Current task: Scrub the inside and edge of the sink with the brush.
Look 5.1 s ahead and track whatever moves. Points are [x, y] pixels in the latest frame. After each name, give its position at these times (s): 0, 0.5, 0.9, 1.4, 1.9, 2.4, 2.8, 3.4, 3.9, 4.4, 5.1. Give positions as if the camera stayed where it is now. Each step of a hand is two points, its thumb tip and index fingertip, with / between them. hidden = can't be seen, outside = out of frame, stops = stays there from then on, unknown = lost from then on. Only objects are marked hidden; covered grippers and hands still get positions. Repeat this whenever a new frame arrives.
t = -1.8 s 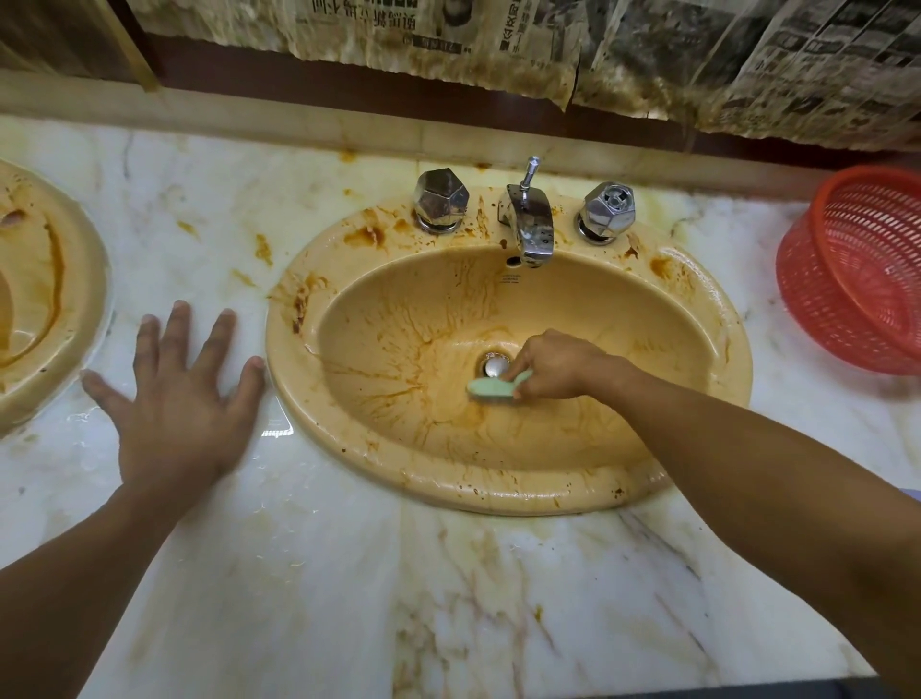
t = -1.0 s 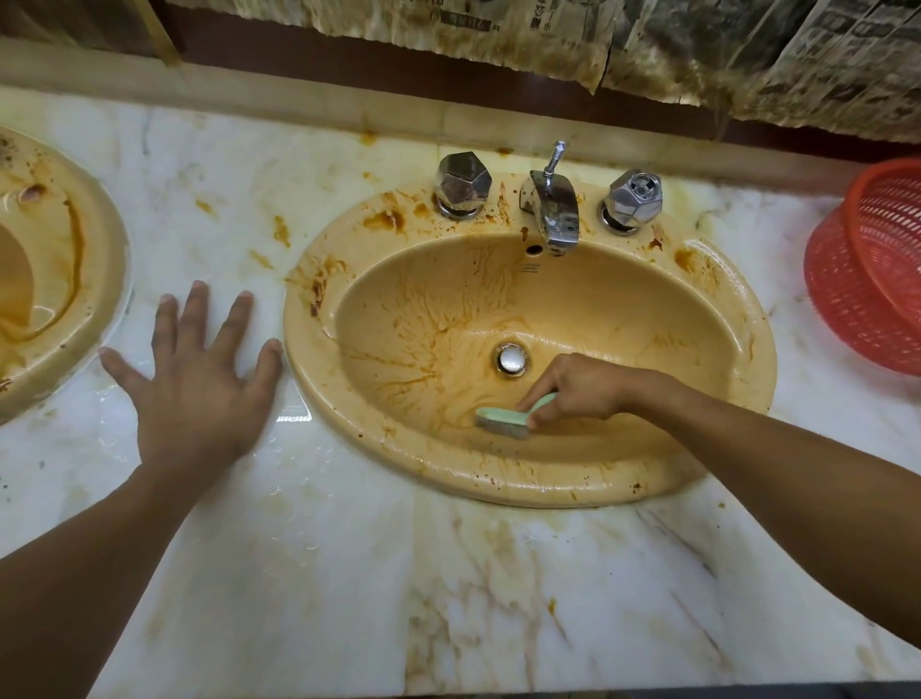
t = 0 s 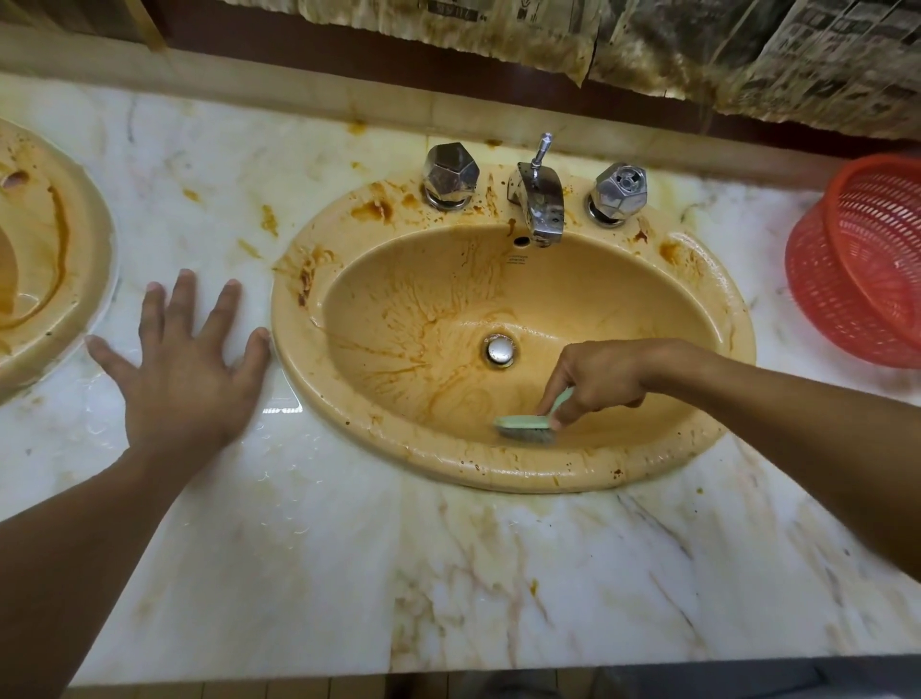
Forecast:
light green scrub brush: [534, 425] [486, 385] [481, 400] [422, 399] [424, 384] [394, 369] [396, 372] [472, 316] [496, 324] [509, 317] [507, 260]
right hand: [548, 426]/[532, 421] [498, 396]/[488, 382] [496, 404]/[481, 398] [440, 410]/[423, 386] [443, 369]/[426, 366] [414, 372]/[403, 359] [422, 376]/[412, 366] [487, 326]/[483, 304] [513, 331]/[516, 318] [526, 315]/[527, 305] [530, 272]/[532, 250]

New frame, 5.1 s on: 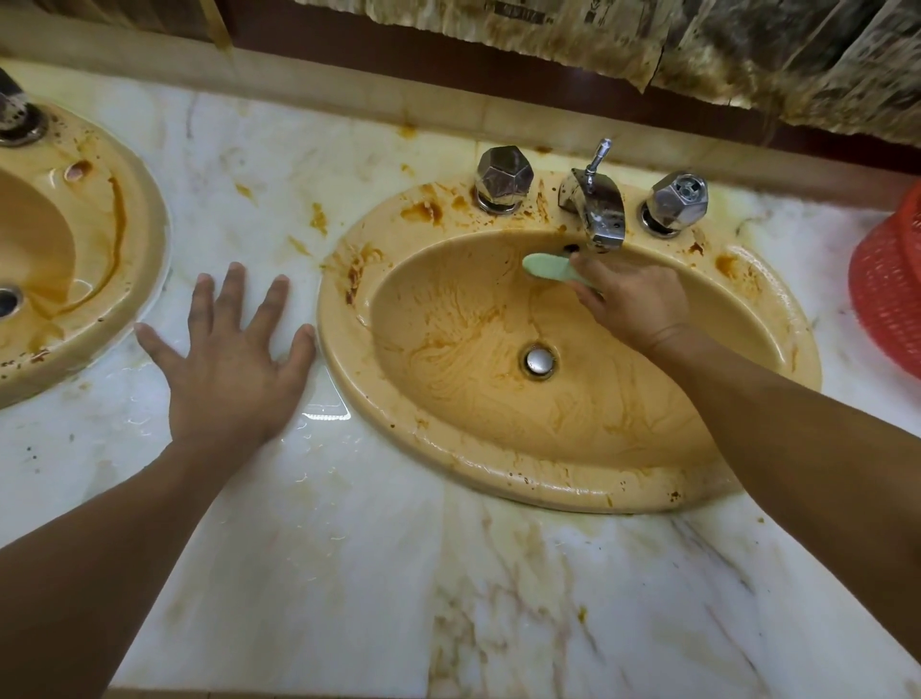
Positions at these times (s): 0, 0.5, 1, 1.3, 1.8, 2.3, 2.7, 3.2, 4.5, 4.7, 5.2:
light green scrub brush: [554, 268] [510, 306] [495, 309] [555, 304] [516, 284] [524, 332] [582, 359] [598, 363] [486, 294] [497, 266] [533, 264]
left hand: [299, 324]/[269, 276] [300, 324]/[270, 278] [301, 323]/[269, 277] [300, 324]/[269, 276] [303, 326]/[270, 277] [304, 326]/[277, 281] [502, 362]/[489, 381] [617, 366]/[582, 372] [473, 290]/[460, 285] [471, 266]/[462, 258] [498, 265]/[496, 260]
right hand: [578, 281]/[580, 259] [529, 306]/[524, 291] [514, 315]/[511, 301] [574, 316]/[574, 298] [535, 294]/[536, 271] [544, 346]/[536, 330] [577, 421]/[592, 395] [720, 443]/[723, 400] [843, 476]/[862, 442] stops

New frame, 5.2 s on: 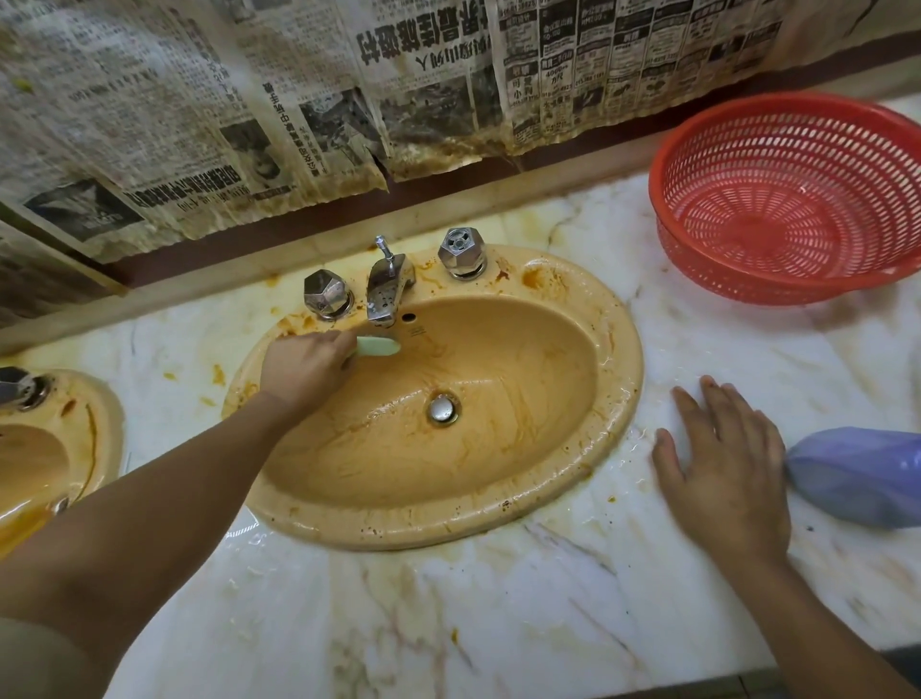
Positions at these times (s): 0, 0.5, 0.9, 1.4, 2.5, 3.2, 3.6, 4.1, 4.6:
light green scrub brush: [371, 346] [385, 359] [409, 401] [393, 434] [409, 440] [431, 464] [329, 475] [341, 492] [314, 470]
left hand: [342, 359]/[335, 357] [364, 365]/[358, 358] [397, 401]/[390, 394] [377, 438]/[370, 435] [395, 448]/[389, 444] [411, 470]/[405, 465] [307, 471]/[299, 462] [315, 496]/[301, 492] [296, 474]/[285, 469]

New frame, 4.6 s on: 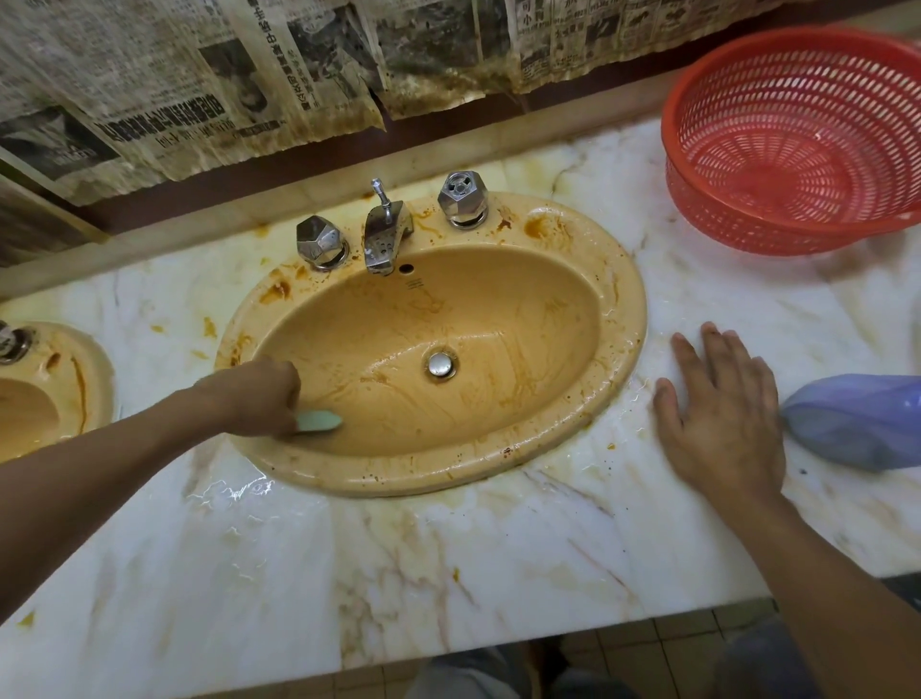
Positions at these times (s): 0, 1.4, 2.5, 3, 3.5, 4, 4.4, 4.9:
light green scrub brush: [312, 421] [341, 351] [275, 426] [364, 294] [358, 372] [419, 406] [378, 389] [457, 299]
left hand: [294, 425]/[283, 419] [321, 346]/[317, 346] [242, 423]/[238, 420] [292, 307]/[319, 284] [334, 374]/[331, 369] [395, 403]/[394, 402] [361, 387]/[354, 392] [455, 336]/[420, 295]
right hand: [672, 381]/[695, 335] [673, 380]/[694, 335] [671, 383]/[692, 337] [672, 382]/[693, 337] [671, 380]/[693, 337] [672, 382]/[692, 337] [670, 382]/[681, 346] [473, 328]/[465, 338]

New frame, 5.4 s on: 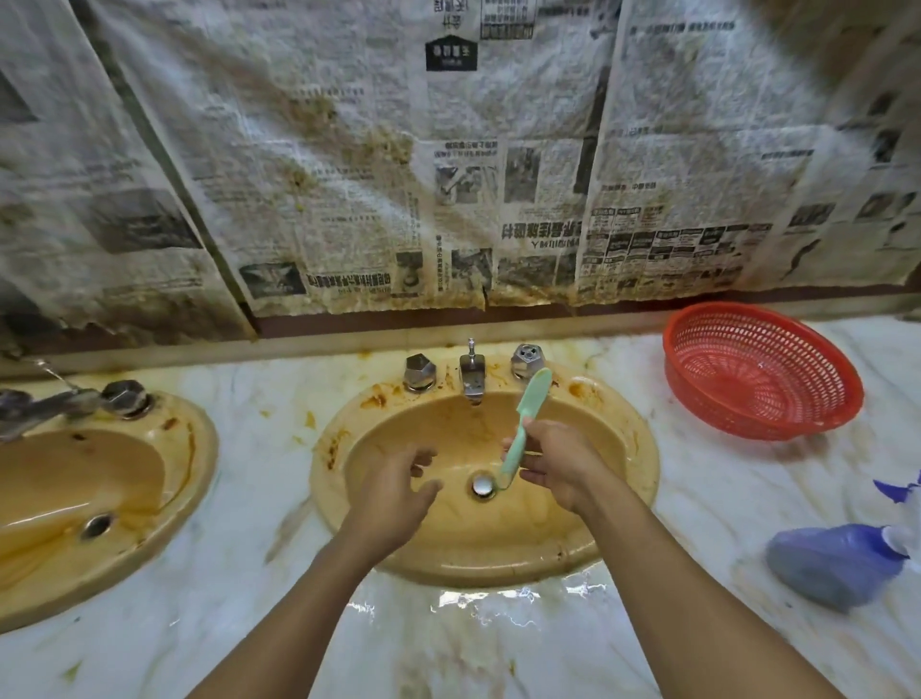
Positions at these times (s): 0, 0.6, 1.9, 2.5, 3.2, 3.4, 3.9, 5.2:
light green scrub brush: [524, 425] [546, 404] [572, 374] [546, 379] [527, 359] [518, 344] [524, 353] [551, 368]
left hand: [442, 479]/[437, 449] [293, 465]/[281, 444] [302, 466]/[291, 443] stops
right hand: [523, 420]/[511, 429] [554, 422]/[562, 402] [587, 381]/[583, 386] [563, 386]/[562, 397] [539, 366]/[540, 356] [533, 348]/[530, 345] [539, 354]/[536, 354] [548, 365]/[545, 368]

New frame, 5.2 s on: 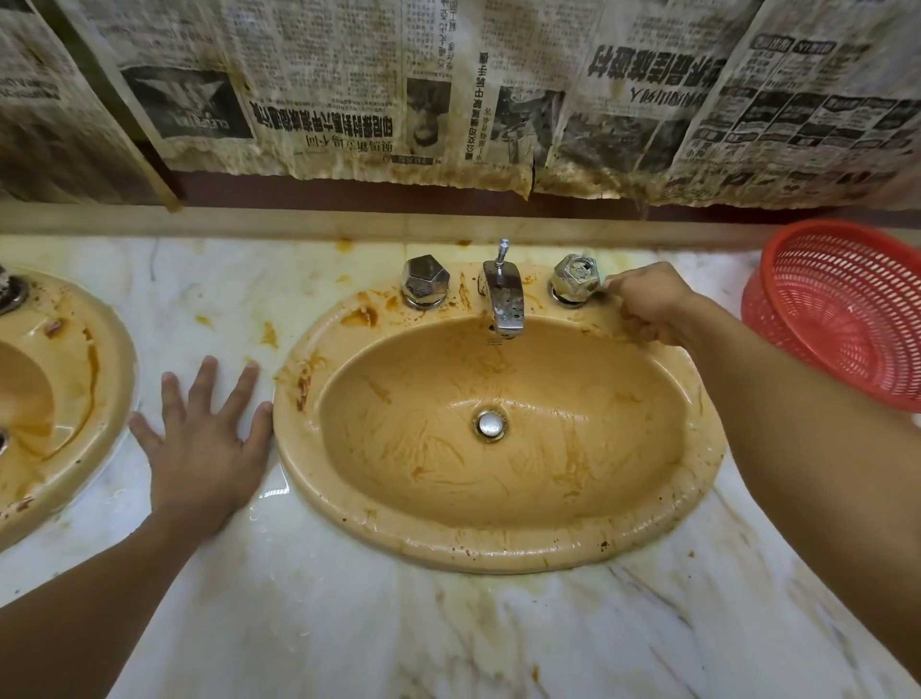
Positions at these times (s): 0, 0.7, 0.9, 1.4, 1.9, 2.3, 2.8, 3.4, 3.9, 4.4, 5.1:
light green scrub brush: [607, 293] [593, 331] [553, 309] [540, 300] [545, 306] [534, 294] [530, 306] [532, 294] [536, 292] [535, 281] [582, 251]
right hand: [605, 288]/[597, 290] [618, 352]/[596, 347] [569, 335]/[569, 302] [556, 315]/[555, 300] [558, 311]/[544, 313] [543, 300]/[540, 293] [554, 322]/[540, 321] [553, 305]/[540, 304] [551, 300]/[545, 289] [557, 289]/[547, 282] [592, 251]/[579, 248]

